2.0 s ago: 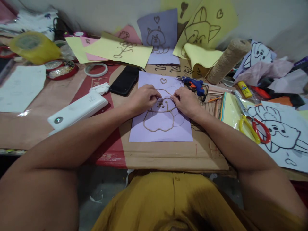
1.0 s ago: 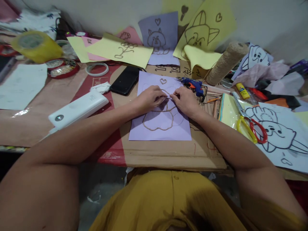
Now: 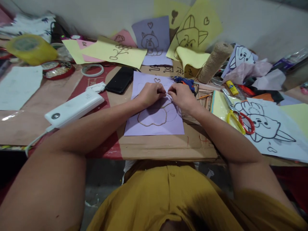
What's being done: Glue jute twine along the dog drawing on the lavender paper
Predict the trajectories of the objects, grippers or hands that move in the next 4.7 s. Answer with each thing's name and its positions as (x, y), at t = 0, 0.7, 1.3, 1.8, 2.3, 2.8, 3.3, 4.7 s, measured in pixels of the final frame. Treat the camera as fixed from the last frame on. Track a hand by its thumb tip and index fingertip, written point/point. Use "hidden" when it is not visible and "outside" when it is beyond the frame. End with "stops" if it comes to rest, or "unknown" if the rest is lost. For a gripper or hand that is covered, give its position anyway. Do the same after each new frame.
scissors with yellow and red handles: (235, 112) (235, 112) (235, 112) (232, 111) (233, 113) (234, 115) (243, 120) (181, 109)
strand of jute twine: (167, 94) (166, 93) (172, 101) (170, 101) (169, 105) (170, 99) (171, 97) (164, 94)
left hand: (164, 96)/(165, 95) (164, 96)/(165, 97) (163, 95)/(165, 95) (161, 98)/(163, 98) (161, 102)/(163, 102) (162, 95)/(161, 95) stops
right hand: (169, 93)/(167, 95) (165, 91)/(168, 93) (204, 86)/(202, 91) (230, 108)/(236, 113) unknown

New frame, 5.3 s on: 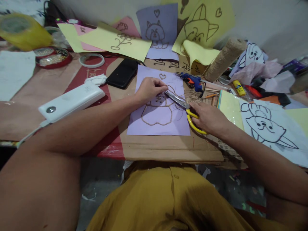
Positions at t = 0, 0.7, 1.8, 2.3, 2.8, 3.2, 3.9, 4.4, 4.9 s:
scissors with yellow and red handles: (187, 107) (187, 107) (236, 118) (243, 120) (248, 121) stops
blue hot glue gun: (193, 81) (193, 81) (193, 81) (193, 81) (194, 77) (196, 73) (190, 85) (186, 89) (187, 88)
strand of jute twine: (169, 90) (170, 89) (182, 105) (186, 120) (185, 120) (186, 120) (186, 116) stops
left hand: (168, 90)/(167, 90) (168, 89)/(167, 90) (178, 103)/(177, 104) (182, 119)/(183, 120) (180, 120)/(181, 121) stops
right hand: (193, 116)/(190, 108) (193, 117)/(189, 106) (238, 128)/(237, 115) (215, 91)/(214, 90) (197, 81)/(196, 82) (195, 88)/(196, 81) (192, 96)/(189, 95) (187, 98)/(186, 98) (187, 98)/(188, 98)

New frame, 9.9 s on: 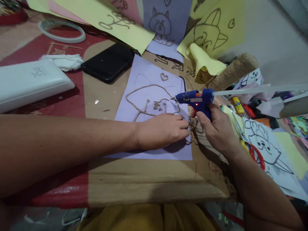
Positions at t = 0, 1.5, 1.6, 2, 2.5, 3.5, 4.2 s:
blue hot glue gun: (198, 99) (206, 94) (207, 94) (208, 92) (212, 100) (212, 100) (238, 82)
strand of jute twine: (190, 135) (190, 135) (190, 135) (188, 126) (191, 115) (205, 111) (188, 102)
left hand: (181, 135)/(181, 138) (181, 135)/(180, 138) (182, 137)/(182, 140) (194, 120)/(189, 119) (195, 106)/(184, 107) (206, 116)/(195, 117) (192, 99)/(184, 104)
right hand: (197, 112)/(195, 111) (204, 109)/(200, 105) unknown

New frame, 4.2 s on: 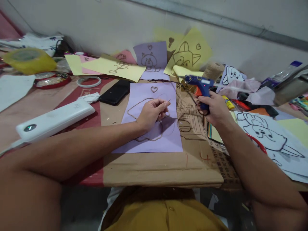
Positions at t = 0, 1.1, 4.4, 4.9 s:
blue hot glue gun: (201, 84) (195, 89) (194, 91) (197, 89)
strand of jute twine: (169, 107) (167, 98) stops

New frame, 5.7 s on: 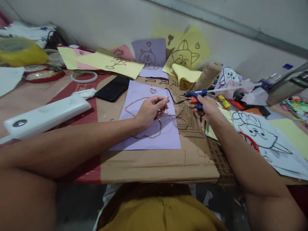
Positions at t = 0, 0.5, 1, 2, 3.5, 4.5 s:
blue hot glue gun: (197, 95) (201, 90) (200, 92) (195, 101) stops
strand of jute twine: (169, 99) (171, 100) (175, 103) (178, 111) (152, 83) (148, 115)
left hand: (171, 101)/(168, 104) (173, 103)/(169, 104) (176, 106)/(171, 106) (180, 114)/(176, 116) (132, 47)/(127, 55) (143, 80)/(136, 85)
right hand: (196, 94)/(196, 98) (201, 95)/(201, 100) (185, 101)/(183, 99) (179, 105)/(185, 113) (175, 114)/(170, 119) (170, 135)/(164, 142)

